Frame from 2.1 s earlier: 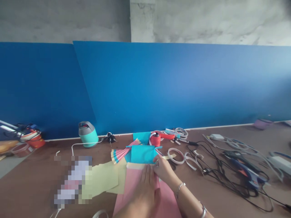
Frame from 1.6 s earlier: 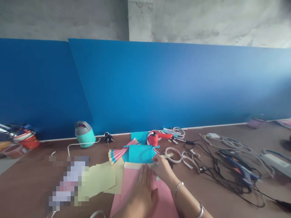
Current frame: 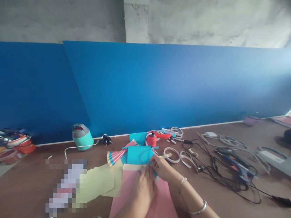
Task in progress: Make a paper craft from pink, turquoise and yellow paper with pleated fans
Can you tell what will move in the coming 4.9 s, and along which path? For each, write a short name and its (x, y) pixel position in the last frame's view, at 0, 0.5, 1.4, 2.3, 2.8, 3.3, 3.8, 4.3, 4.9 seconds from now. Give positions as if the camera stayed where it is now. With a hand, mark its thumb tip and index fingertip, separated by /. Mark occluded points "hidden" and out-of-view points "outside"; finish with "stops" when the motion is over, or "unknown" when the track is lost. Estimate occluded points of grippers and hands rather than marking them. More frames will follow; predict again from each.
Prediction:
yellow paper strip: (166, 156) (166, 156) (157, 158) (159, 154) (159, 154) (158, 157) stops
left hand: (151, 181)/(152, 167) (151, 183)/(151, 167) (153, 184)/(152, 168) (152, 183)/(152, 167) (153, 185)/(152, 168) (153, 184)/(152, 167) (148, 154)/(147, 156) (133, 158)/(130, 160) (124, 163)/(125, 162)
right hand: (155, 168)/(151, 164) (157, 167)/(152, 163) (164, 159)/(163, 155) (172, 153)/(169, 151) (172, 154)/(169, 152) (163, 153)/(157, 148) (153, 148)/(149, 147) (148, 158)/(145, 160) (150, 163)/(147, 160)

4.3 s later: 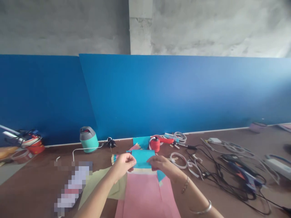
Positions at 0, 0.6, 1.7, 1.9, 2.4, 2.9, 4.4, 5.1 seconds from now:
left hand: (137, 162)/(134, 163) (128, 166)/(128, 165) unknown
right hand: (152, 162)/(149, 164) (153, 168)/(150, 165) (153, 163)/(156, 168) (153, 165)/(155, 169) (146, 177)/(149, 180) (151, 164)/(148, 162) (141, 168)/(138, 174) (140, 168)/(136, 171)

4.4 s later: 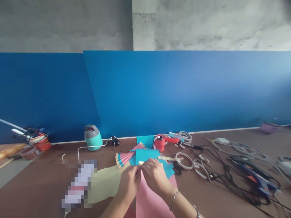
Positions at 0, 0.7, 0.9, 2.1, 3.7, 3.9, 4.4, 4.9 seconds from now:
left hand: (138, 171)/(143, 173) (139, 170)/(143, 173) (140, 169)/(143, 172) (139, 170)/(143, 171) (141, 167)/(143, 169) (139, 165)/(139, 162) (138, 162)/(139, 163) (139, 163)/(140, 167)
right hand: (145, 168)/(143, 173) (144, 168)/(141, 170) (145, 168)/(140, 169) (145, 168)/(141, 170) (151, 167)/(153, 172) (152, 169)/(152, 173) stops

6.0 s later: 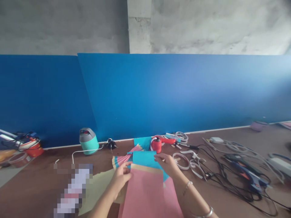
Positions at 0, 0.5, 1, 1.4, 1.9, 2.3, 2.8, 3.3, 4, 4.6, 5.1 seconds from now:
pink paper sheet: (145, 193) (142, 190) (153, 195) stops
turquoise paper strip: (144, 153) (144, 153) (142, 169) (144, 166) (146, 170) stops
left hand: (133, 174)/(133, 163) (125, 172)/(126, 161) (138, 170)/(136, 167) (133, 168)/(130, 179) (130, 173)/(131, 178) (129, 175)/(131, 178) (129, 174)/(130, 178) (129, 174)/(130, 178) (129, 174)/(130, 177) (129, 174)/(131, 177) (128, 174)/(131, 174)
right hand: (157, 159)/(153, 160) (162, 166)/(159, 167) (149, 169)/(147, 171) (156, 162)/(154, 160) (160, 166)/(157, 162) stops

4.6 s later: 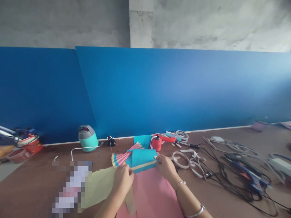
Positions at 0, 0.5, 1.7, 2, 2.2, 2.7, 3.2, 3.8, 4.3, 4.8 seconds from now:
pink paper sheet: (152, 193) (152, 193) (152, 190) (152, 191) (152, 191) (149, 188) (147, 185) stops
white tape roll: (181, 159) (181, 159) (181, 159) (181, 159) (181, 159) (181, 159) (181, 159) (181, 159) (180, 158) (174, 146)
turquoise paper strip: (145, 168) (145, 168) (149, 166) (148, 167) (148, 167) (144, 162) (143, 161) stops
yellow paper strip: (145, 164) (144, 165) (148, 163) (148, 164) (148, 164) (144, 159) (143, 158) stops
left hand: (128, 171)/(130, 174) (128, 172)/(130, 172) (148, 186)/(148, 169) (146, 186)/(144, 167) (145, 185)/(143, 165) (143, 183)/(144, 168) (144, 184)/(146, 172) (149, 203)/(151, 176) (145, 190)/(152, 179) (141, 184)/(149, 178)
right hand: (160, 164)/(157, 161) (160, 165)/(156, 160) (158, 160)/(162, 149) (156, 162)/(164, 151) (162, 158)/(161, 149) (163, 158)/(158, 156) (165, 158)/(160, 155) (168, 157)/(162, 153) (177, 155)/(173, 154) (173, 153)/(171, 151)

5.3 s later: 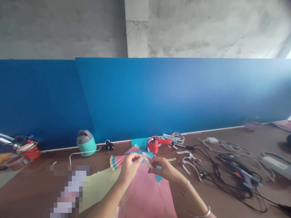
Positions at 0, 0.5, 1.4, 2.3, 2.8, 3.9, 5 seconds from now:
pink paper sheet: (143, 191) (143, 191) (143, 191) (143, 191) (143, 191) (143, 193) (138, 186)
white tape roll: (148, 160) (150, 159) (157, 169) (166, 174) (168, 177) (152, 164) (157, 157)
left hand: (141, 157)/(143, 157) (137, 150)/(138, 152) (140, 156)/(141, 159) (125, 182)/(125, 189) (124, 186)/(123, 190) (133, 185)/(138, 177) (120, 170)/(121, 173)
right hand: (150, 171)/(149, 170) (152, 160)/(154, 157) (173, 157)/(171, 152) (163, 179)/(165, 188) (167, 184)/(162, 187) (153, 173)/(149, 173) (157, 166)/(155, 170)

